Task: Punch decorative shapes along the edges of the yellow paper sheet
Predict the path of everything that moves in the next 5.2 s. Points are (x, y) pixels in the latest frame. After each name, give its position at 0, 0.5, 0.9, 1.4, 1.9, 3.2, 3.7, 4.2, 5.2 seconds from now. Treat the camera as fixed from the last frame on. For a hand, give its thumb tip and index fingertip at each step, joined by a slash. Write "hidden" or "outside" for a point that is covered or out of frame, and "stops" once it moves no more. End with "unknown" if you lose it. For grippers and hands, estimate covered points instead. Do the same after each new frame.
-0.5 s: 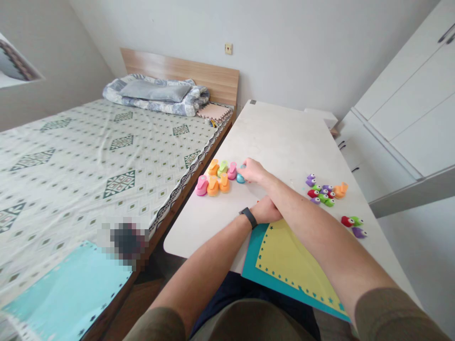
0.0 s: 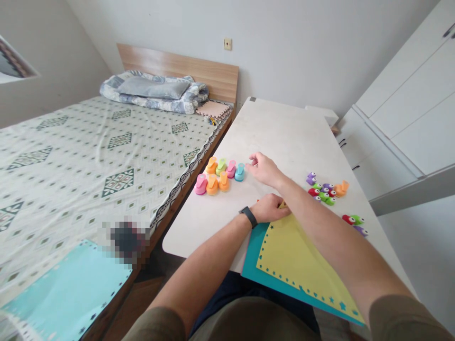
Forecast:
orange craft punch: (342, 189) (342, 189) (342, 189) (355, 176) (316, 184) (331, 197) (330, 197) (320, 192) (316, 205)
yellow paper sheet: (302, 258) (316, 256) (317, 252) (318, 252) (311, 248) (312, 245) (312, 245) (313, 244) (311, 240)
right hand: (246, 165)/(249, 159) (341, 174)/(349, 170) (345, 182)/(348, 187) (351, 174)/(359, 178) (324, 184)/(319, 178) (336, 185)/(324, 187) (335, 187)/(324, 188) (331, 184)/(319, 186) (316, 195)/(313, 200)

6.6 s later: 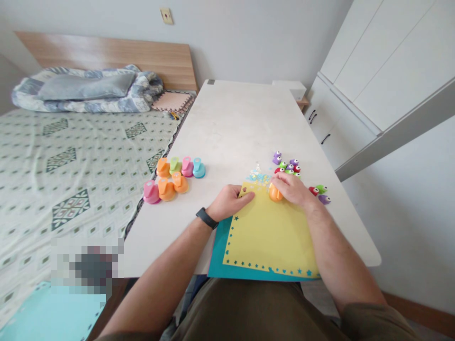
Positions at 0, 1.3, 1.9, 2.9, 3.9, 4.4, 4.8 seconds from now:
orange craft punch: (275, 192) (275, 191) (274, 191) (277, 189) (282, 173) (270, 175) (270, 174)
right hand: (272, 179)/(278, 188) (275, 177)/(273, 185) (275, 177)/(272, 184) (277, 177)/(275, 184) (289, 162)/(283, 167) (276, 167)/(277, 166) (277, 162)/(274, 166)

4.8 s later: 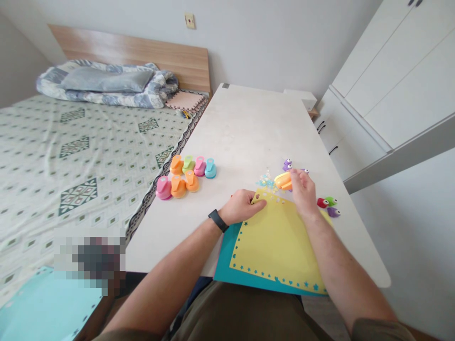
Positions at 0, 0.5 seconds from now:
orange craft punch: (284, 181) (303, 181)
right hand: (292, 170)/(288, 174) (302, 173)/(292, 174)

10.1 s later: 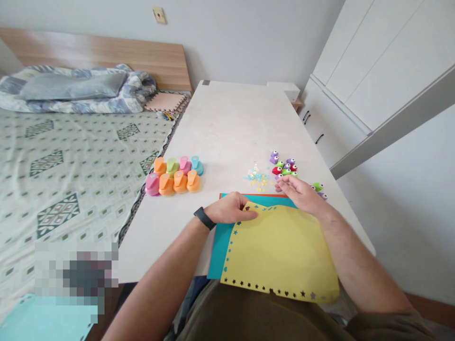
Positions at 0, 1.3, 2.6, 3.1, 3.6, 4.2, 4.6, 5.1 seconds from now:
yellow paper sheet: (279, 250) (283, 249) (279, 245) (278, 242) (276, 240) (268, 226) (268, 222) (269, 221)
teal-topped colored paper stack: (220, 246) (216, 244) (215, 245) (216, 245) (213, 245) (210, 248) stops
left hand: (258, 215)/(244, 219) (258, 216)/(252, 217) (253, 217)/(252, 218) (251, 214)/(248, 217) (250, 209)/(249, 212) (242, 198)/(237, 206) stops
right hand: (281, 185)/(277, 184) (300, 199)/(299, 198) (295, 191)/(298, 187) (297, 189)/(298, 186) (299, 193)/(300, 188) (305, 183)/(305, 180) (312, 185)/(315, 181) (311, 187)/(311, 187)

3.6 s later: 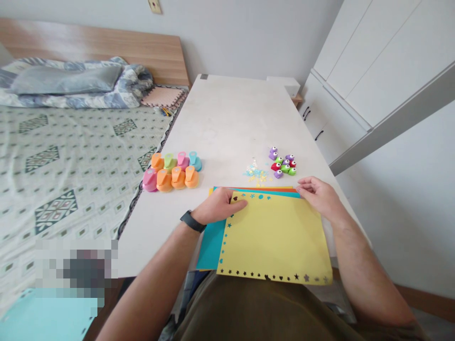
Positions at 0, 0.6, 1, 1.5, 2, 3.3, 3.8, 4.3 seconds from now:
yellow paper sheet: (274, 235) (265, 222) (265, 217) (266, 217) (266, 217) hidden (266, 214) (266, 215)
red punch with eyes: (307, 184) (307, 184) (308, 185) (307, 185) (293, 176) (267, 177) stops
left hand: (248, 205)/(247, 208) (240, 194)/(234, 201) stops
right hand: (297, 189)/(298, 184) (303, 179)/(304, 176) (310, 181)/(313, 177) (309, 183)/(309, 183) (298, 175)/(299, 175) (267, 183)/(262, 172) stops

